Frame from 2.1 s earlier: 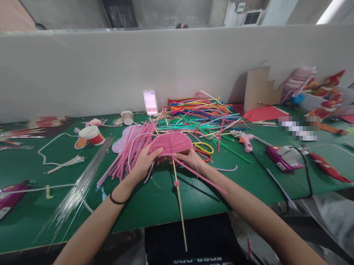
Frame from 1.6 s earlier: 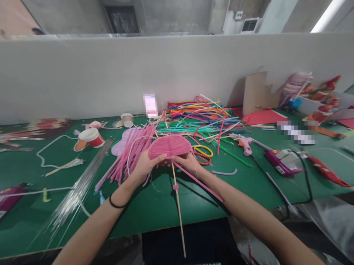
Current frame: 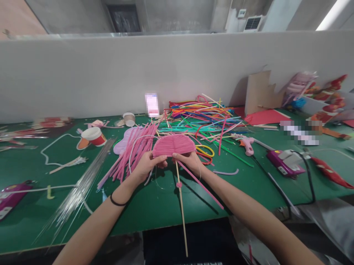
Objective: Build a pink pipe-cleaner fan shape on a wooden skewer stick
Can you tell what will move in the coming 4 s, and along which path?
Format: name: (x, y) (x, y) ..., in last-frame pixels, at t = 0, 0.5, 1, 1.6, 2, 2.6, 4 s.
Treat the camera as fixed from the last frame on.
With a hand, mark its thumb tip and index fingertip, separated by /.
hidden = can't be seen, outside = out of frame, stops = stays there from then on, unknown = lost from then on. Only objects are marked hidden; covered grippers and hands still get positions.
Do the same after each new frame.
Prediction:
pink pipe-cleaner fan on wooden skewer: (174, 146) (176, 146) (177, 146) (177, 145) (178, 144) (179, 143) (166, 141)
left hand: (168, 157)/(166, 159) (156, 156)/(157, 157) (166, 157)/(163, 158) (162, 152)/(162, 159) (160, 152)/(158, 157) (157, 148)/(159, 153) (159, 148)/(160, 149)
right hand: (173, 154)/(174, 157) (176, 153)/(175, 156) (176, 154)/(175, 155) (176, 153)/(175, 154) (178, 151)/(176, 155) (177, 151)/(176, 155) (192, 148)/(187, 140)

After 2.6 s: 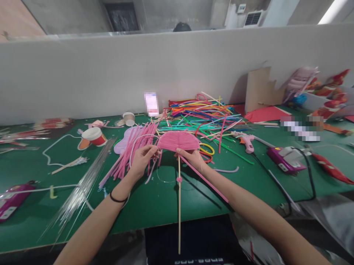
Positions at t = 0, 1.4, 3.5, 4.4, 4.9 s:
pink pipe-cleaner fan on wooden skewer: (179, 142) (166, 140) (175, 148) stops
left hand: (157, 147)/(159, 152) (159, 147)/(160, 148) (173, 158)/(173, 158) stops
right hand: (177, 149)/(176, 153) (191, 146)/(187, 138) (174, 157)/(176, 156) (179, 148)/(183, 152) (179, 147)/(182, 151)

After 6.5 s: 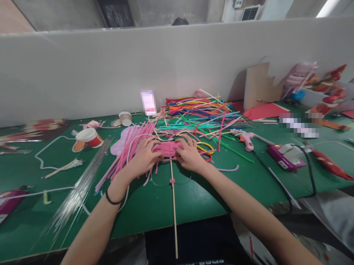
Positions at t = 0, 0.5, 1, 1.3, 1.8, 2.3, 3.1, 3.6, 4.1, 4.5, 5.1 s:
pink pipe-cleaner fan on wooden skewer: (169, 149) (169, 150) (170, 148) (170, 149) (167, 150) (166, 151) (170, 150) (170, 149) (168, 142) (168, 144) (178, 155)
scissors with red and yellow handles: (205, 149) (205, 149) (205, 149) (205, 149) (205, 149) (205, 149) (205, 149) (205, 149) (198, 148) (210, 136) (208, 143)
left hand: (159, 157)/(162, 159) (151, 147)/(154, 144) (169, 157)/(169, 157) (167, 158)/(164, 159) (162, 158)/(161, 160) (152, 157)/(150, 160) (175, 162)/(174, 157) (174, 156)/(173, 157) (164, 149)/(163, 149) (164, 148)/(162, 148) (164, 146)/(164, 142)
right hand: (177, 157)/(176, 156) (175, 158)/(177, 157) (171, 159)/(173, 157) (170, 159)/(171, 158) (166, 160)/(167, 158) (167, 160)/(168, 159) (218, 147)/(217, 148) (222, 145)/(218, 141) (198, 150)/(201, 147) (201, 138)/(203, 138) (195, 144)/(202, 144)

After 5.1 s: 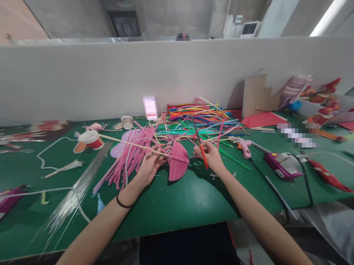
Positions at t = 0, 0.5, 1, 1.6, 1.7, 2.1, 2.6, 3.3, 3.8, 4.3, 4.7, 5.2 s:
pink pipe-cleaner fan on wooden skewer: (177, 160) (181, 163) (183, 168) (179, 176) (179, 176) (177, 177) (164, 180) (166, 181) (175, 191) stops
scissors with red and yellow handles: (202, 149) (196, 152) (195, 153) (193, 153) (193, 153) (196, 152) (201, 162) (198, 162) (195, 167) (194, 168) (194, 167) (194, 163)
left hand: (163, 150)/(163, 147) (166, 152)/(167, 153) (170, 155)/(175, 155) (173, 158)/(174, 152) (174, 158)/(174, 152) (173, 158)/(173, 154) (162, 156)/(161, 157) (162, 157)/(161, 160) (174, 166)/(172, 164) stops
right hand: (193, 150)/(200, 150) (188, 154)/(195, 152) (187, 157)/(194, 152) (182, 158)/(191, 154) (182, 158)/(191, 154) (187, 152)/(194, 154) (193, 173)/(193, 160) (190, 172)/(191, 165) (186, 174)/(188, 168) (186, 173)/(188, 169) (185, 173)/(189, 169) (185, 167)/(192, 166)

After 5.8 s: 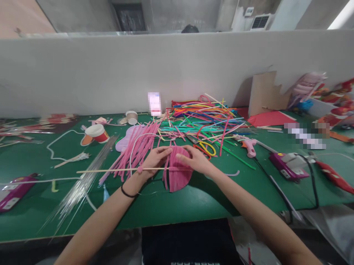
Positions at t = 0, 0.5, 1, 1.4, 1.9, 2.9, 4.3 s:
pink pipe-cleaner fan on wooden skewer: (179, 169) (178, 154) (178, 159) (179, 160) (178, 161) (174, 168) (178, 160)
left hand: (173, 151)/(173, 149) (167, 147)/(169, 147) (171, 153)/(168, 152) (171, 152)/(172, 144) (168, 152)/(169, 143) (172, 160)/(173, 155) (172, 154)/(173, 145)
right hand: (178, 155)/(178, 151) (184, 142)/(184, 142) (182, 146)/(183, 145) (182, 146)/(185, 145) (182, 147)/(184, 146) (175, 158)/(176, 149) (179, 149)/(180, 149)

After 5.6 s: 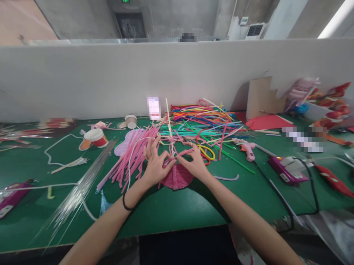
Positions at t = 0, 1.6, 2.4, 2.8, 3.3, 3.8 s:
pink pipe-cleaner fan on wooden skewer: (176, 173) (175, 165) (174, 165) (170, 164) (170, 165) (175, 169)
left hand: (175, 161)/(170, 162) (172, 157)/(170, 156) (169, 153)/(163, 143) (165, 150)/(162, 147) (168, 153)/(160, 141) (170, 157)/(167, 145)

